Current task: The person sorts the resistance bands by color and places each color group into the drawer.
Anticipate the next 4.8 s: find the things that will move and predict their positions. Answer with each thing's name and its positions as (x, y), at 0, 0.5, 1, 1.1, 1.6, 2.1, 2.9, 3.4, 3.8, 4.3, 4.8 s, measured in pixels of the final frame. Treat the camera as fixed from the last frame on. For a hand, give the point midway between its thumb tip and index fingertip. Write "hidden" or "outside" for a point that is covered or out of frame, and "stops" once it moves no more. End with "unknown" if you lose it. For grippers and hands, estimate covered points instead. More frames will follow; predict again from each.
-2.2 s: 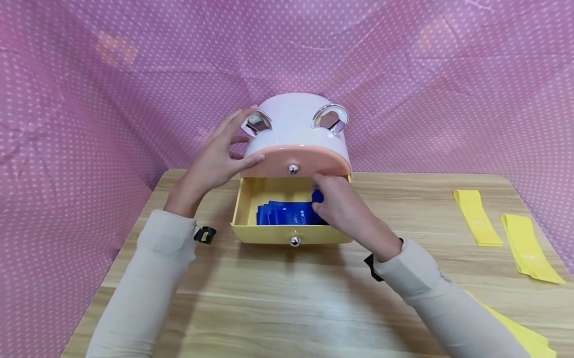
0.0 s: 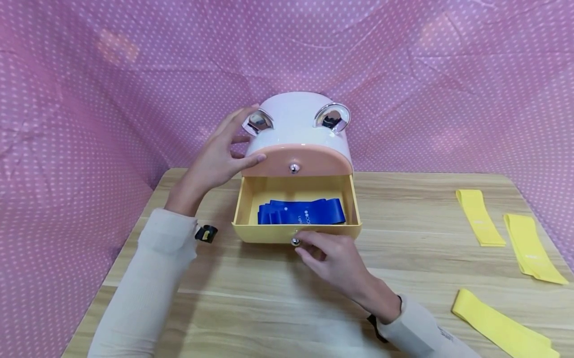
yellow drawer: (296, 216) (296, 213) (296, 194) (297, 191) (298, 187) stops
gray-green drawer: hidden hidden hidden (292, 206) (292, 206) (292, 206) (295, 205) (295, 206) (297, 211) (297, 221) (298, 223)
right hand: (291, 246) (288, 237) (289, 205) (289, 201) (290, 193) (290, 192) (292, 211) (291, 211) (290, 224) (289, 248) (290, 253)

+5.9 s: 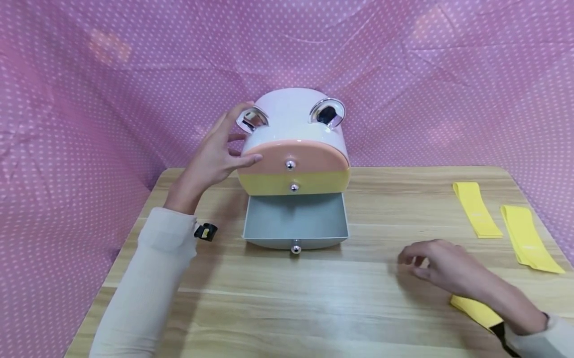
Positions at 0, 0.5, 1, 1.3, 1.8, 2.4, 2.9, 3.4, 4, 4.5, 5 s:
yellow resistance band: (483, 313) (483, 313) (499, 318) (489, 313) (430, 264) (379, 217) (326, 202) (275, 203) (287, 219) (302, 222) (306, 221)
right hand: (397, 270) (446, 285) (456, 294) (450, 285) (428, 245) (383, 189) (334, 180) (275, 186) (291, 205) (315, 209) (335, 199)

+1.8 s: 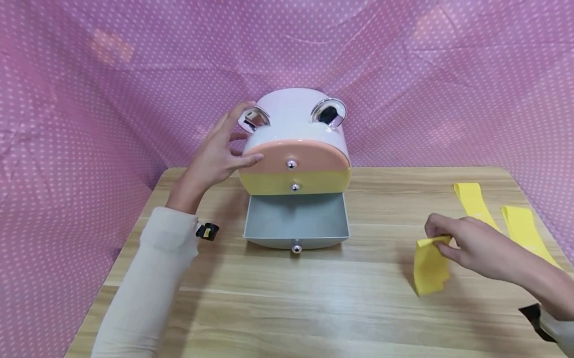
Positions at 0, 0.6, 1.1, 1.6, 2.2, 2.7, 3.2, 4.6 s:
yellow resistance band: (430, 264) (380, 217) (327, 202) (276, 203) (288, 219) (303, 222) stops
right hand: (429, 245) (384, 189) (335, 180) (276, 186) (292, 205) (316, 209) (335, 199) (456, 181)

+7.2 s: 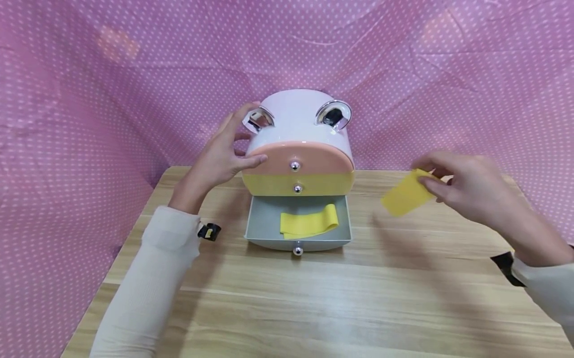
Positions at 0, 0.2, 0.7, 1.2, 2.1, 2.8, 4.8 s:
yellow resistance band: (408, 194) (383, 199) (324, 208) (291, 215) (289, 220) (299, 222) (302, 223)
right hand: (411, 177) (390, 179) (322, 190) (279, 196) (294, 205) (313, 210) (507, 207)

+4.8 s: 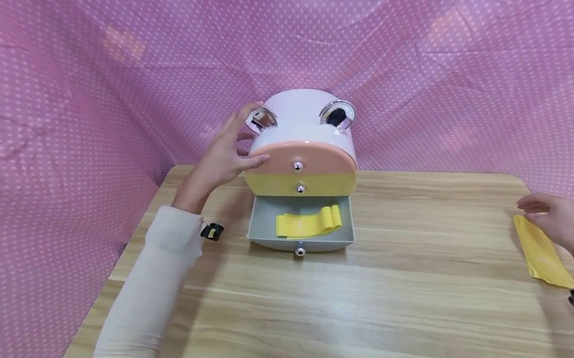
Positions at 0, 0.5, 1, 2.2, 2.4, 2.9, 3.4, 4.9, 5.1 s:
yellow resistance band: (540, 252) (541, 253) hidden (431, 198) (411, 196) (339, 202) (291, 214) (302, 221) (301, 221)

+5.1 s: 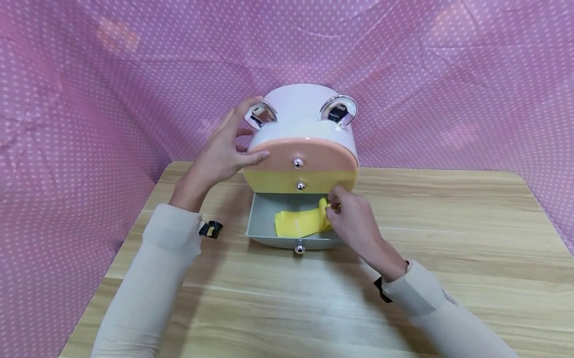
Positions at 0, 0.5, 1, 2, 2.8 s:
gray-green drawer: (300, 221) (300, 221) (300, 221) (301, 210) (301, 201)
right hand: (324, 206) (314, 234) (294, 254) (293, 227) (293, 208)

